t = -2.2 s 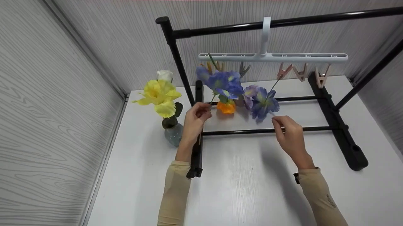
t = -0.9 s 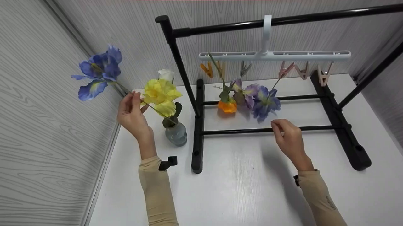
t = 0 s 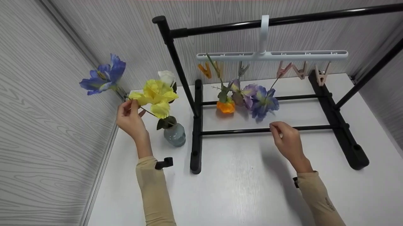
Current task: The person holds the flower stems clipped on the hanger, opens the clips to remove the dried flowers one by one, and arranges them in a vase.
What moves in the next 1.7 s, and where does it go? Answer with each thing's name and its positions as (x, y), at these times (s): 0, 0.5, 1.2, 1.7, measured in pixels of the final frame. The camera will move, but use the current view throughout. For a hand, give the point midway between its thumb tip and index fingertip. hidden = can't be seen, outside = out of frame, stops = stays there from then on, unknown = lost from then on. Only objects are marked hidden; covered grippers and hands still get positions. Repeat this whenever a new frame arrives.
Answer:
blue iris flower: (106, 78) (135, 78) (142, 103) (142, 111)
left hand: (133, 97) (148, 101) (160, 118) (155, 118)
right hand: (268, 123) (265, 123) (266, 96) (261, 94)

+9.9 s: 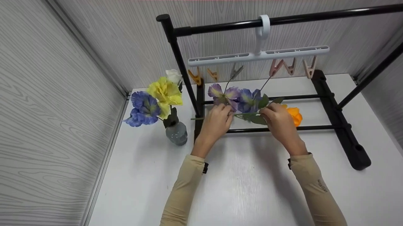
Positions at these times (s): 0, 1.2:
orange rose with leafy stem: (268, 113) (225, 79)
left hand: (230, 109) (205, 113)

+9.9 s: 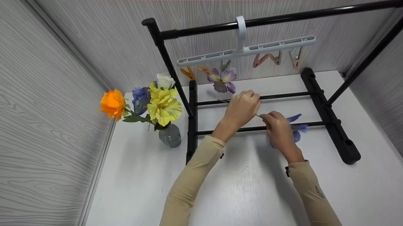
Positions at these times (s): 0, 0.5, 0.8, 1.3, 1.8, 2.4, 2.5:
blue iris flower: (292, 128) (290, 115) (276, 106) (245, 107) (220, 110) (211, 115) (210, 115)
left hand: (255, 96) (245, 116) (243, 126) (238, 135) (228, 146) (224, 153) (224, 154)
right hand: (260, 115) (259, 116) (255, 119) (251, 113) (245, 102) (222, 81) (219, 84)

